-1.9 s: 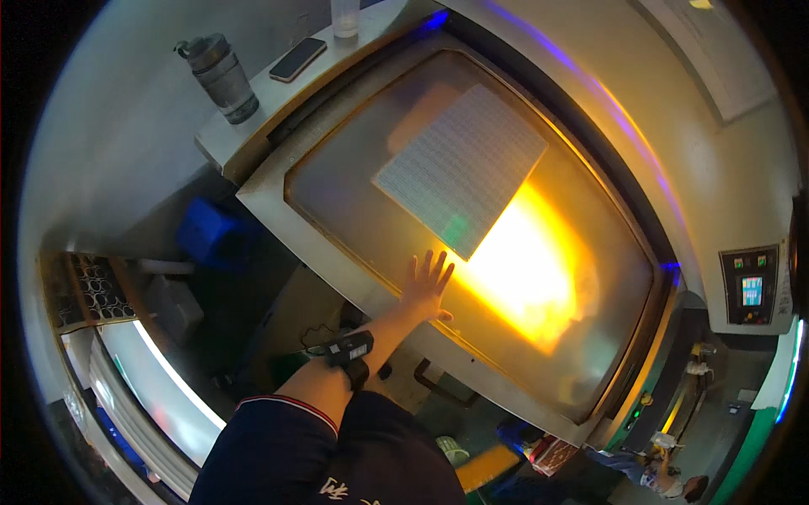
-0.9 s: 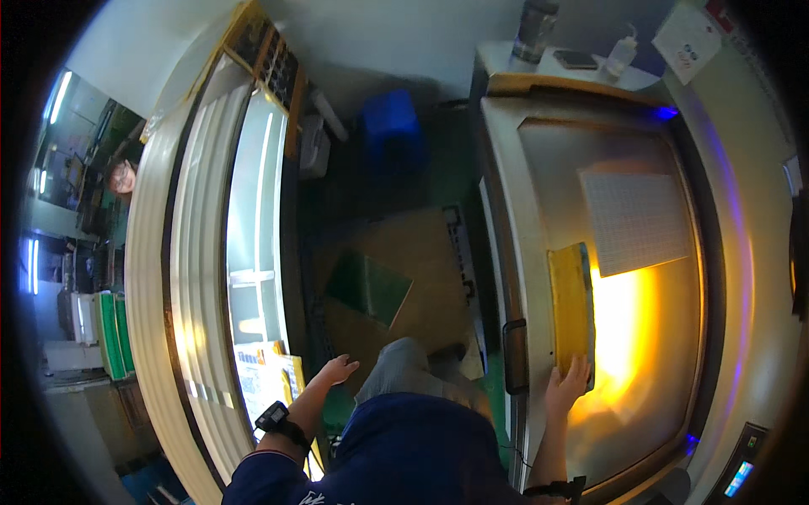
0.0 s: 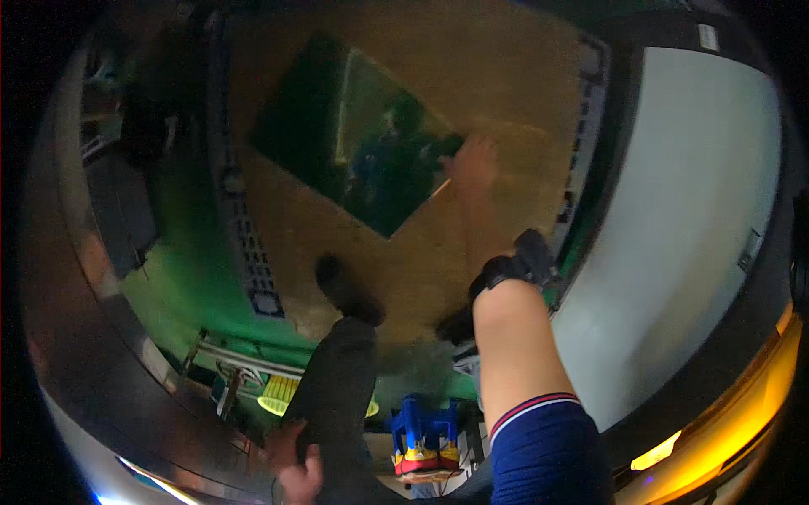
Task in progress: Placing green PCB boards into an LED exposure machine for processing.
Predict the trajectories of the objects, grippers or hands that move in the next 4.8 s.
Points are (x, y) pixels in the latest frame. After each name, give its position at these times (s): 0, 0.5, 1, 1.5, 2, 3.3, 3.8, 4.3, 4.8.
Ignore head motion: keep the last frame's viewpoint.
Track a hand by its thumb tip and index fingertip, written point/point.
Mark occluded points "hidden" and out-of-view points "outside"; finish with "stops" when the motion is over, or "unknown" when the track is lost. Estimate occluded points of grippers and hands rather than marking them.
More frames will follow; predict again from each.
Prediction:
yellow squeegee: (722, 455) (722, 455) (722, 455) (722, 455) (722, 455) (722, 455) (722, 455) (724, 454) (728, 422)
dark green PCB board: (356, 134) (320, 163) hidden hidden hidden hidden hidden hidden hidden
left hand: (318, 449)/(302, 426) (327, 437)/(313, 419) (300, 444)/(313, 421) unknown
right hand: (447, 157)/(478, 136) (405, 208)/(426, 201) (556, 473)/(561, 435) unknown

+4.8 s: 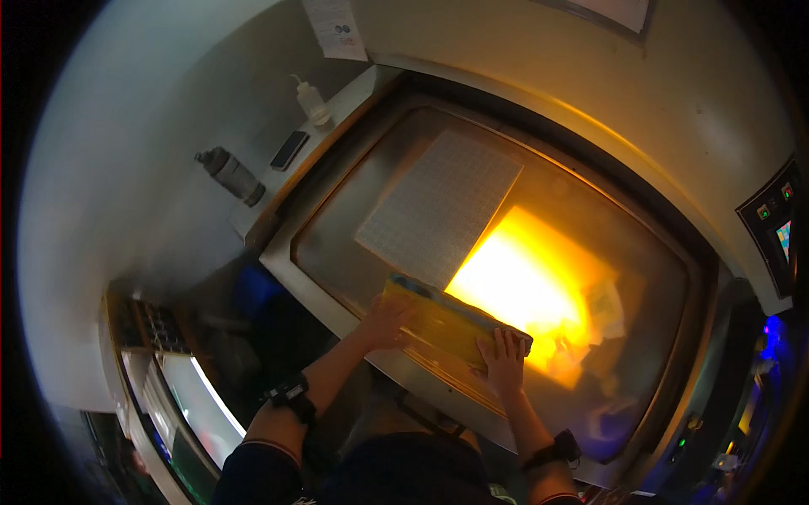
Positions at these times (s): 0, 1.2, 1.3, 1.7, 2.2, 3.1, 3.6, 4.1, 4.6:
yellow squeegee: (453, 328) (469, 163) (442, 193) (378, 318) (466, 219) (395, 327) (458, 341) (461, 345) (413, 294)
left hand: (407, 340)/(412, 308) (434, 154)/(452, 143) (413, 190)/(427, 181) (339, 315)/(364, 298) (430, 212)/(453, 199) (348, 308)/(368, 297) (394, 345)/(416, 327) (410, 359)/(431, 332) (381, 287)/(400, 282)
right hand: (473, 370)/(481, 338) (506, 193)/(503, 175) (487, 229)/(484, 208) (412, 363)/(415, 336) (511, 259)/(507, 231) (421, 366)/(425, 336) (655, 431)/(672, 435) (660, 442)/(676, 456) (460, 472)/(484, 473)

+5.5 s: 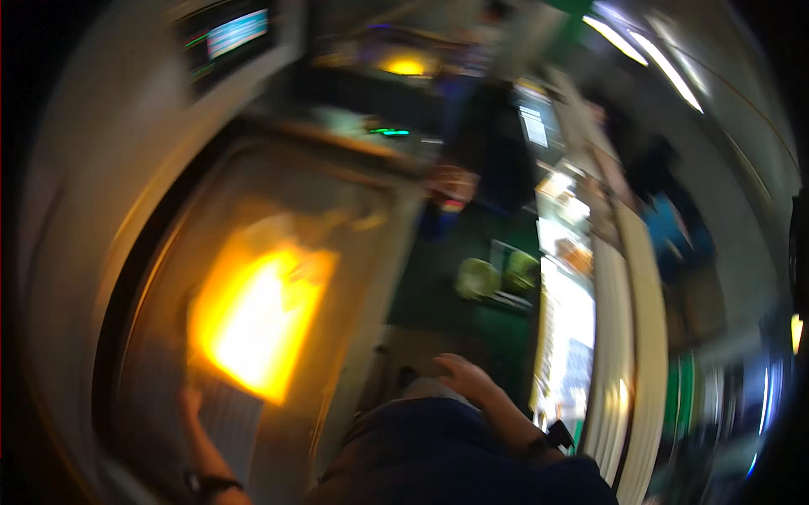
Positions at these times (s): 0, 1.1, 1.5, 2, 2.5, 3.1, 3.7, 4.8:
yellow squeegee: (192, 347) (335, 328) (334, 326) (344, 329) stops
grey patterned PCB board: hidden hidden hidden outside outside outside (193, 472) (574, 452)
hinged exposure frame lid with black handle: hidden (173, 295) (173, 295) (226, 401) (242, 487) (146, 460) (110, 428) (87, 377)
left hand: (200, 388)/(194, 377) (435, 411)/(413, 424) (431, 402)/(411, 412) (428, 448)/(410, 456) (353, 483)/(331, 489) (247, 445)/(233, 477) (242, 481)/(240, 486) (375, 454)/(366, 421)
right hand: (441, 379)/(438, 358) (365, 287)/(348, 288) (334, 309)/(311, 302) (322, 339)/(306, 328) (366, 351)/(365, 321) (255, 284)/(268, 263) (245, 280)/(252, 183) (516, 478)/(507, 472)

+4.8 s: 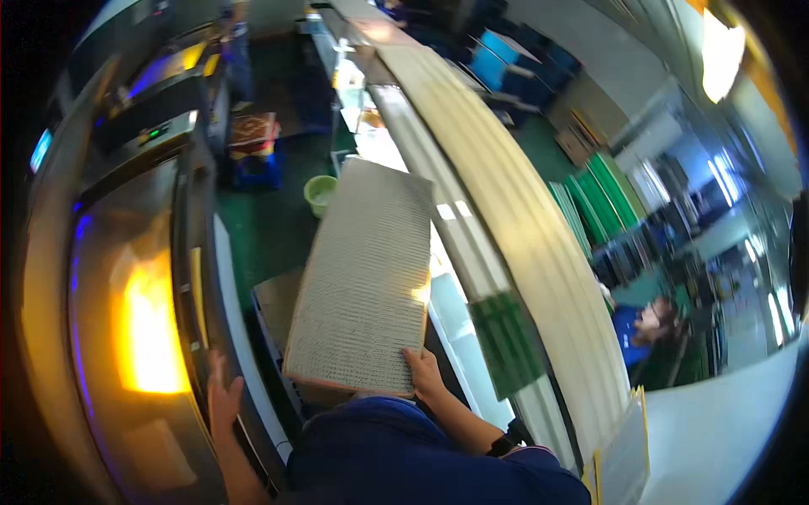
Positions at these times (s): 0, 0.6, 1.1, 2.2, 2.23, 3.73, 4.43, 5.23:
grey patterned PCB board: (364, 278) (490, 329) (493, 346) stops
left hand: (244, 383)/(220, 354) (221, 416)/(190, 391) (234, 394)/(200, 372) (229, 405)/(201, 387) (227, 404)/(199, 387) (221, 404)/(192, 388) (224, 401)/(194, 385) (228, 396)/(199, 382)
right hand: (405, 350)/(397, 348) (475, 372)/(460, 372) (386, 415)/(382, 415) (403, 450)/(401, 446) (404, 446)/(403, 442) (414, 436)/(424, 438) (419, 437)/(426, 442) (399, 433)/(408, 433)

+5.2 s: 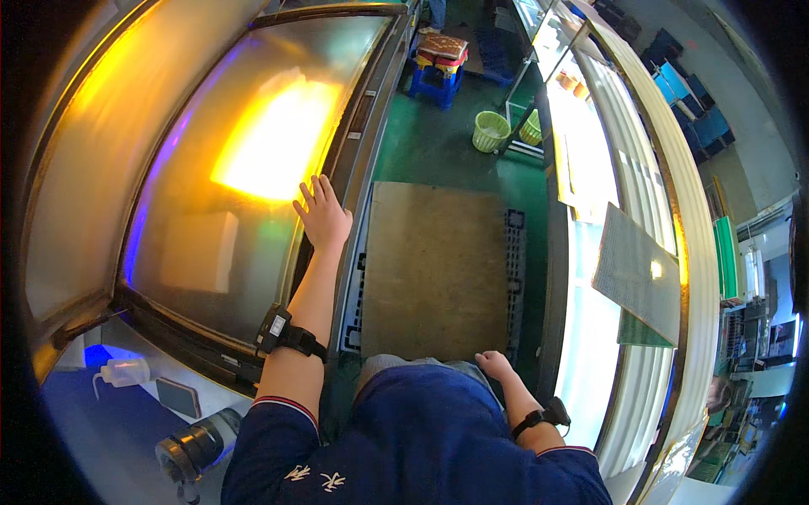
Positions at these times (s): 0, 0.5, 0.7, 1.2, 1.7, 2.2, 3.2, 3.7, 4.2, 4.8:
long green PCB board with film: hidden hidden hidden hidden hidden hidden hidden (743, 357) (743, 357) (667, 223)
left hand: (343, 211)/(323, 178) (342, 213)/(325, 180) (343, 210)/(323, 178) (339, 218)/(319, 182) (391, 270)/(379, 237) (415, 260)/(413, 247) (395, 271)/(391, 267) (398, 292)/(398, 285) (421, 263)/(419, 257) (557, 156)/(563, 174)
right hand: (477, 356)/(483, 362) (461, 362)/(467, 368) (464, 357)/(468, 363) (503, 323)/(505, 337) (499, 297)/(503, 312) (561, 219)/(555, 242) (521, 218)/(513, 239) (551, 248)/(543, 269) (655, 260)/(649, 246) (630, 287)/(624, 271)

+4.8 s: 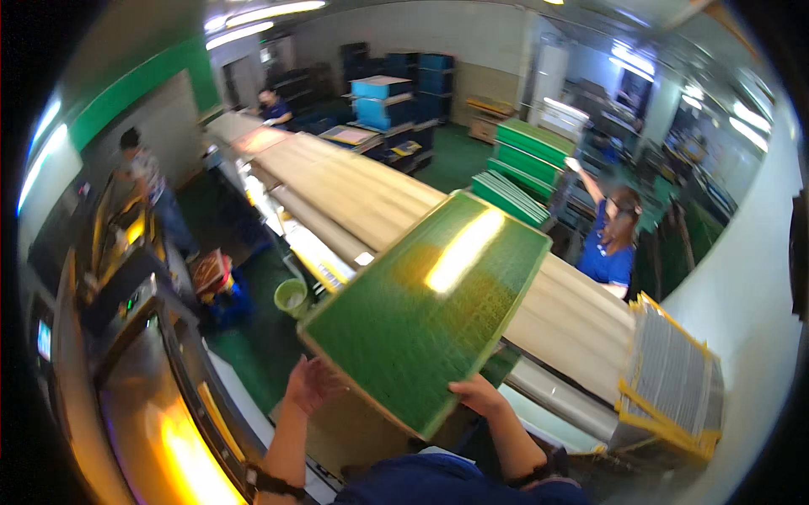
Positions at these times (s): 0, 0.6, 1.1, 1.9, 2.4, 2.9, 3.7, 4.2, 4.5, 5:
yellow squeegee: (220, 419) hidden hidden hidden hidden hidden (236, 430) (256, 361) (213, 330) (242, 498)
long green PCB board with film: (427, 309) (208, 424) outside outside outside stops
hinged exposure frame lid with black handle: (73, 391) (73, 391) (73, 391) hidden (181, 495) (172, 481) (202, 491) stops
left hand: (316, 358)/(335, 357) (242, 471)/(240, 465) outside outside (231, 470)/(222, 464) outside (227, 468)/(219, 481) outside outside outside
right hand: (450, 381)/(441, 365) (341, 398)/(332, 385) (224, 448)/(218, 442) (122, 417)/(110, 415) (258, 424)/(250, 413) (254, 417)/(251, 411) (246, 395)/(245, 393) (289, 355)/(289, 357) (255, 322)/(254, 320) (225, 459)/(223, 474)

